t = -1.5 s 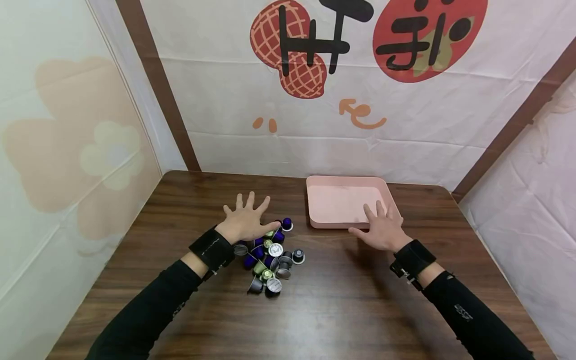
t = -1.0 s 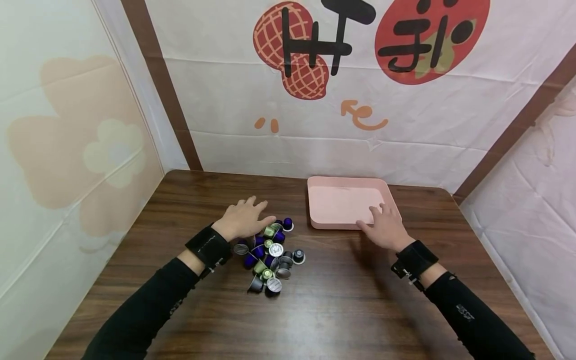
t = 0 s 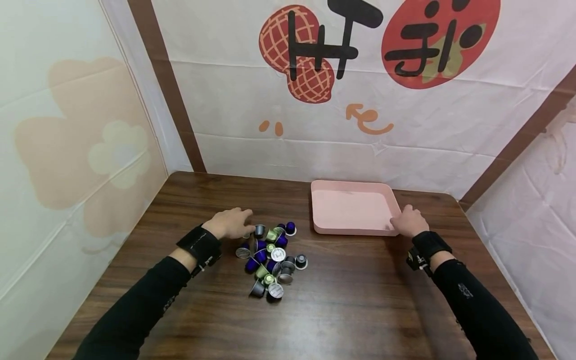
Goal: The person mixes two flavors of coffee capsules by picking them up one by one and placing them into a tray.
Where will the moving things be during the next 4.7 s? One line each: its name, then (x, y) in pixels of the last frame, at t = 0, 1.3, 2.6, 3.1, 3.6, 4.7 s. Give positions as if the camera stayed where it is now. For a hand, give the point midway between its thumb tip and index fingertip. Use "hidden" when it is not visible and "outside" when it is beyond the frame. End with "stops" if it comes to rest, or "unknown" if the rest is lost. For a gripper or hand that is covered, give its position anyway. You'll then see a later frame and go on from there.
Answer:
pink plastic tray: (356, 208) (362, 214) (373, 235) (368, 245) (362, 255) (361, 258)
green coffee capsule: hidden (250, 228) (242, 229) (245, 228) (260, 224) (321, 231)
left hand: (242, 219) (243, 222) (234, 231) (237, 228) (253, 221) (309, 233)
right hand: (388, 214) (393, 229) (408, 252) (405, 260) (403, 267) (401, 268)

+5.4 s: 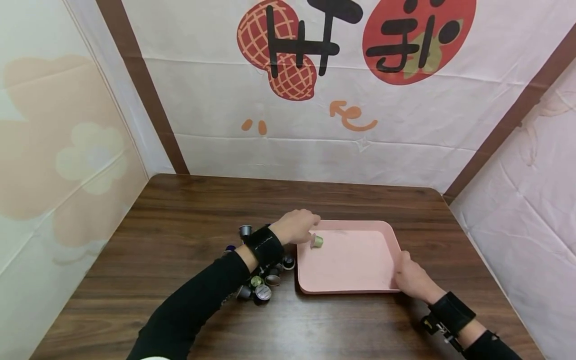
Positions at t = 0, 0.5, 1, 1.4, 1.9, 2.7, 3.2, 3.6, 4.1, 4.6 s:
gray coffee capsule: (245, 231) (246, 231) (247, 230) (248, 230) (249, 230) (249, 222) (276, 236) (299, 251) (313, 270) (306, 272)
left hand: (303, 229) (264, 218) (242, 224) (239, 227) (240, 228) (241, 220) (270, 238) (293, 252) (308, 257) (269, 241)

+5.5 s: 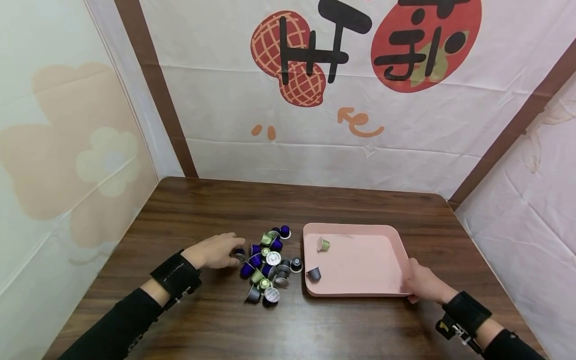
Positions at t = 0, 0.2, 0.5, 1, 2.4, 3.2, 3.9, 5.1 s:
blue coffee capsule: (238, 254) (238, 254) (238, 255) (238, 247) (316, 246) (311, 263) stops
green coffee capsule: (268, 239) (268, 239) (268, 239) (268, 239) (268, 239) (268, 239) (270, 236) (262, 229)
left hand: (232, 255) (232, 257) (232, 259) (235, 246) (308, 251) (262, 233) (259, 239) (255, 234)

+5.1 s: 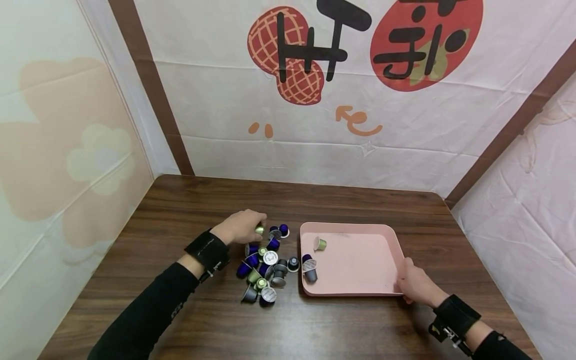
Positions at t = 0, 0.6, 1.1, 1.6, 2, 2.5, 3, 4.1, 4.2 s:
green coffee capsule: (259, 230) (285, 243) (309, 249) (325, 252) (329, 261) stops
left hand: (252, 234) (275, 248) (296, 251) (309, 254) (313, 250) (287, 228) (267, 233) (254, 238) (254, 237)

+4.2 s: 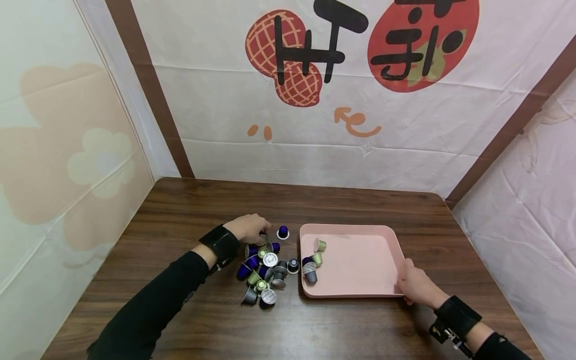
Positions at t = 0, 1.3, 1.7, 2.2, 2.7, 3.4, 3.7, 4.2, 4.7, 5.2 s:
blue coffee capsule: (264, 237) (306, 233) (314, 237) (308, 248) stops
left hand: (253, 238) (297, 237) (305, 238) (301, 239) (281, 229) (273, 230) (275, 233) (269, 237) (261, 234) (267, 231)

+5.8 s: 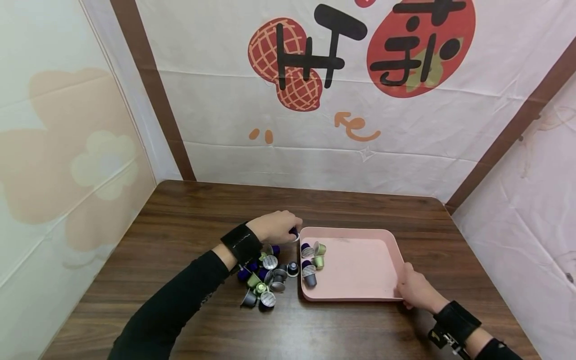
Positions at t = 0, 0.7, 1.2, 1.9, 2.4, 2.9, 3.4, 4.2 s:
blue coffee capsule: (293, 233) (330, 238) (345, 240) (343, 248) stops
left hand: (285, 236) (320, 242) (333, 240) (292, 227) (262, 239) (268, 246) stops

